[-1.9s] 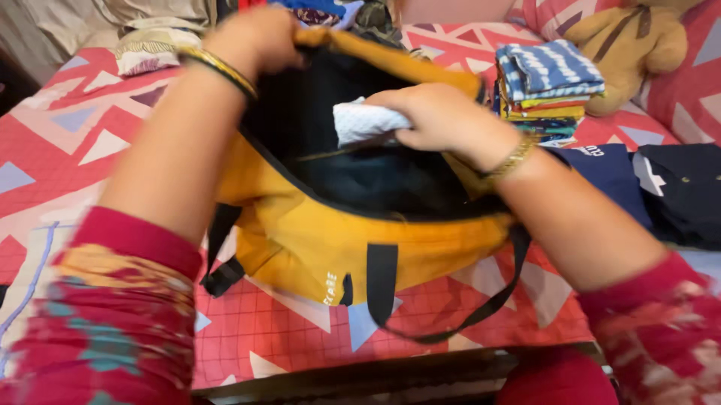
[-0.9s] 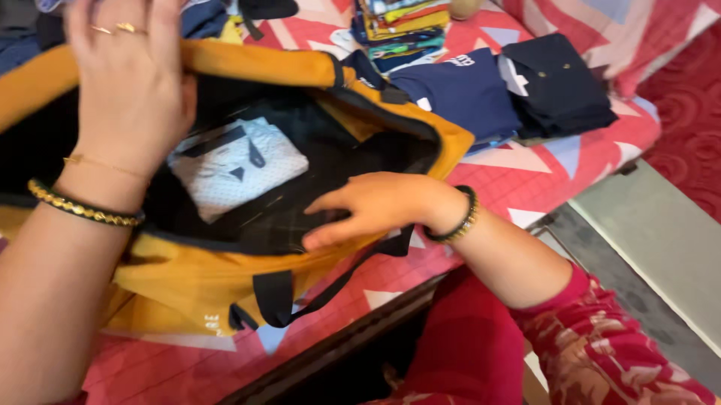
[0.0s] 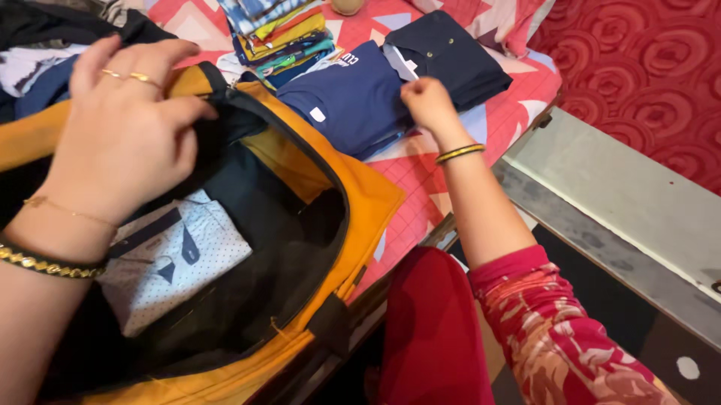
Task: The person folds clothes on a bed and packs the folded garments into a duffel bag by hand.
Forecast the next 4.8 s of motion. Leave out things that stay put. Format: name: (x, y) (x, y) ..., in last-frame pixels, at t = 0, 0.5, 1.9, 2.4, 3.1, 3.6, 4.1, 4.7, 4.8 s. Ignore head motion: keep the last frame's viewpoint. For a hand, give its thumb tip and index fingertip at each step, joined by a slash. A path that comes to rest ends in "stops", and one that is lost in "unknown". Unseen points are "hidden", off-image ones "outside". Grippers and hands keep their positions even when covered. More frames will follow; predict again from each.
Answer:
yellow duffel bag: (169, 253) (172, 254) (152, 268) (155, 268) (160, 269) (158, 273) (152, 281) (143, 269) (143, 269)
navy T-shirt with white lettering: (347, 99) (351, 94) (121, 246) (219, 178) (244, 187) (199, 204) (191, 210) (179, 227) (178, 229)
left hand: (182, 124)/(192, 121) (176, 115)/(203, 107) (6, 101)/(7, 120) unknown
right hand: (402, 84)/(403, 87) (400, 82)/(405, 87) (218, 159)/(188, 135) (255, 123)/(243, 94) (284, 123)/(257, 102) (321, 213)/(247, 200) (311, 217)/(275, 183) (244, 217)/(255, 199) (245, 232)/(247, 208)

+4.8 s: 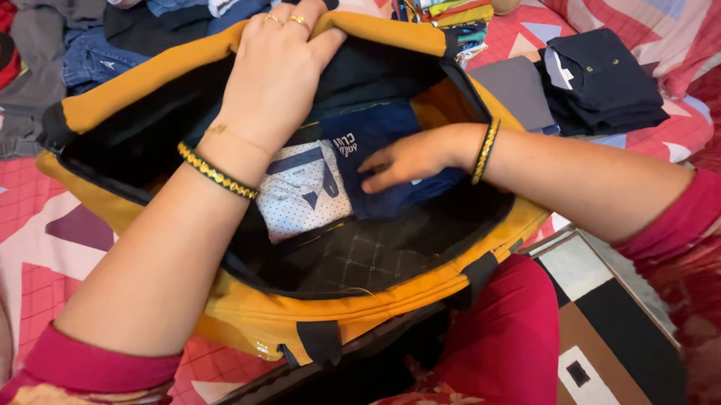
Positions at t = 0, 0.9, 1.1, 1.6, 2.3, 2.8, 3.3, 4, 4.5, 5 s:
yellow duffel bag: (299, 191) (298, 191) (298, 195) (288, 158) (274, 162) (288, 170) (304, 166) (299, 159) (298, 179) (306, 188)
white dotted collared shirt: (302, 189) (287, 191) (280, 192) (270, 184) stops
navy T-shirt with white lettering: (389, 158) (366, 153) stops
folded grey garment: (513, 92) (513, 92) (513, 92) (513, 92) (513, 92) (513, 92) (513, 92) (534, 82) (449, 29) (152, 165)
left hand: (316, 59)/(333, 41) (297, 51)/(313, 32) (297, 54)/(313, 34) outside (230, 21)/outside (332, 35)/(347, 21) (332, 44)/(354, 19) (271, 30)/outside (98, 92)/(122, 14) (99, 181)/(107, 88)
right hand: (367, 189)/(363, 170) (327, 226)/(280, 186) (307, 213)/(258, 191) (408, 218)/(378, 174) (363, 205)/(349, 163) (519, 153)/(510, 154) (498, 134)/(504, 136) (506, 91)/(509, 88) outside (166, 121)/(153, 98)

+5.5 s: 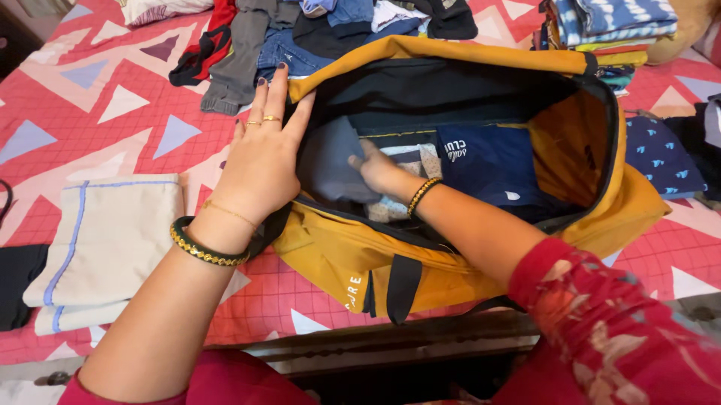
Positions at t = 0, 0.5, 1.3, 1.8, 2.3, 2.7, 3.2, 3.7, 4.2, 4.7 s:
yellow duffel bag: (445, 180) (444, 177) (448, 181) (456, 191) (452, 213) (443, 223) (443, 223) (441, 226) (448, 201) (435, 181)
folded grey garment: (336, 161) (332, 169) (336, 160) (338, 173) (377, 202) (377, 202) (377, 202) (377, 202) (377, 202) hidden
navy garment with light blue print: (661, 155) (661, 155) (661, 155) (661, 155) (661, 155) (661, 155) (661, 155) (656, 152) hidden (356, 141)
left hand: (284, 164)/(312, 92) (280, 161)/(310, 93) (281, 163)/(314, 101) (285, 160)/(312, 94) (340, 173)/(352, 126) (471, 216)/(484, 170) (493, 212)/(509, 170) (411, 209)/(432, 201) (351, 151)/(372, 108) (295, 166)/(327, 97)
right hand: (348, 159)/(355, 144) (357, 165)/(365, 152) (323, 210)/(303, 192) (323, 234)/(311, 203) (494, 182)/(470, 134) (716, 170)/(705, 163) (630, 196)/(617, 191) (619, 144)/(628, 135) (670, 46)/(634, 14) (364, 127)/(355, 120)

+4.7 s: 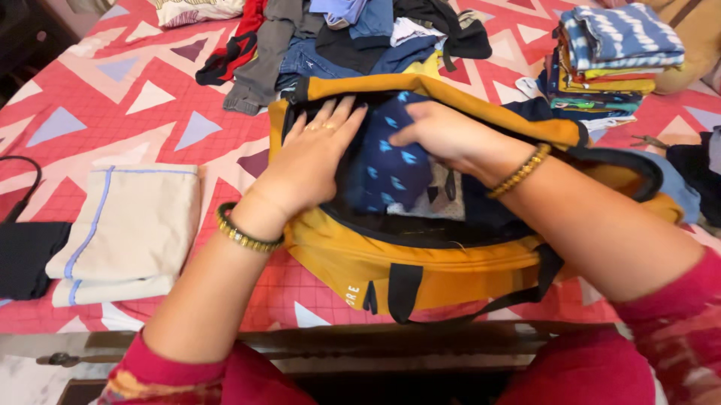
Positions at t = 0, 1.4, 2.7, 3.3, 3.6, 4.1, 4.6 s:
yellow duffel bag: (456, 197) (425, 217) (427, 184) (442, 192) (450, 201) (449, 196) (451, 184)
navy garment with light blue print: (389, 155) (353, 194) (353, 194) hidden hidden hidden hidden
folded light blue garment: (674, 186) (674, 186) (509, 145) (346, 175) (348, 181) (351, 169) (352, 157)
left hand: (323, 173)/(359, 110) (527, 231)/(532, 204) (336, 95)/(377, 64) (285, 197)/(319, 120) (290, 200)/(325, 121) (294, 179)/(325, 107) (300, 147)/(322, 98)
right hand: (390, 140)/(381, 134) (695, 219)/(679, 212) (572, 134)/(544, 125) (363, 179)/(353, 169) (364, 192)/(379, 165) (326, 217)/(307, 198) (338, 206)/(323, 188)

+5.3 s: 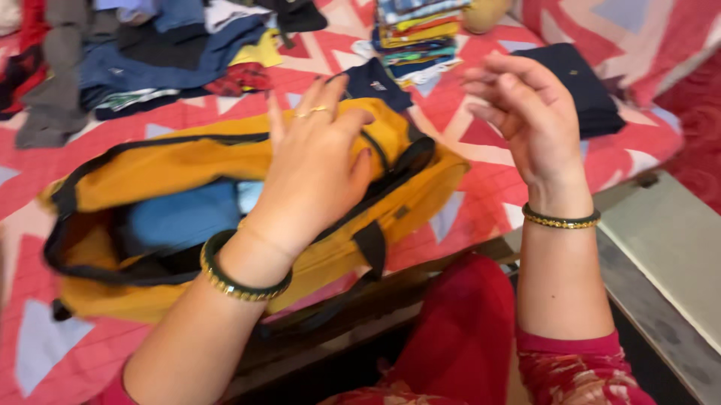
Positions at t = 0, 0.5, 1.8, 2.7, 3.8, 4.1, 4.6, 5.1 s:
yellow duffel bag: (254, 208) (254, 208) (254, 208) (254, 208) (254, 208) (254, 208) (315, 196) (317, 171)
dark buttoned polo shirt: (580, 84) (621, 75) (571, 20) (482, 103) stops
folded dark navy trousers: hidden hidden (672, 45) (672, 45) (650, 45) outside outside (315, 58)
left hand: (360, 156)/(364, 121) (545, 111)/(557, 87) (512, 156)/(506, 137) (514, 158)/(513, 143) (515, 168)/(511, 148) (547, 187)/(542, 201) (312, 202)/(316, 197) (234, 31)/(268, 14)
right hand: (501, 87)/(484, 68) (628, 138)/(621, 133) (579, 14)/(583, 10) (610, 134)/(593, 132) (620, 75)/(618, 65) (647, 17)/(636, 9) outside (385, 61)/(358, 29)

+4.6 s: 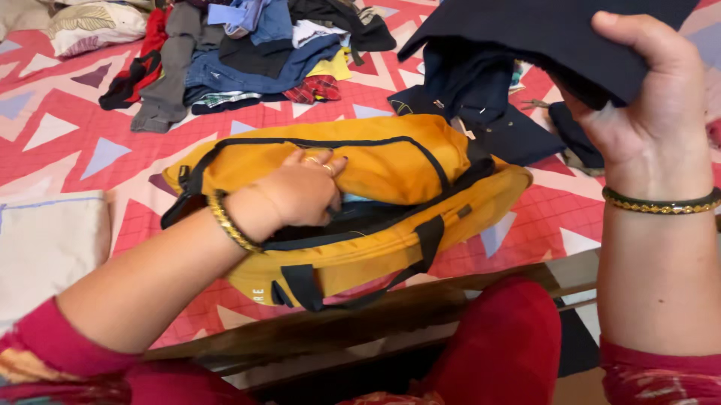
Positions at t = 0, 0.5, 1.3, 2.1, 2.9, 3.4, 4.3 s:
yellow duffel bag: (344, 208) (352, 185) (361, 194) (353, 199) (361, 196) (366, 194) (368, 197)
white dotted collared shirt: (355, 198) (355, 198) (355, 198) (355, 198) (355, 198) (332, 186) (339, 180)
folded dark navy trousers: (535, 51) (318, 98) (402, 179) (407, 173) (410, 155) (416, 162) (416, 162)
left hand: (333, 217)/(338, 212) (282, 53)/(313, 39) (314, 53)/(331, 45) (330, 68)/(340, 66) (318, 73)/(338, 66) (313, 77)/(333, 65) (317, 86)/(331, 75)
right hand: (611, 16)/outside (409, 94)/(388, 62) (395, 124)/(387, 116) (424, 152)/(420, 141) (398, 219)/(385, 170) (368, 215)/(344, 178) (316, 173)/(338, 140)

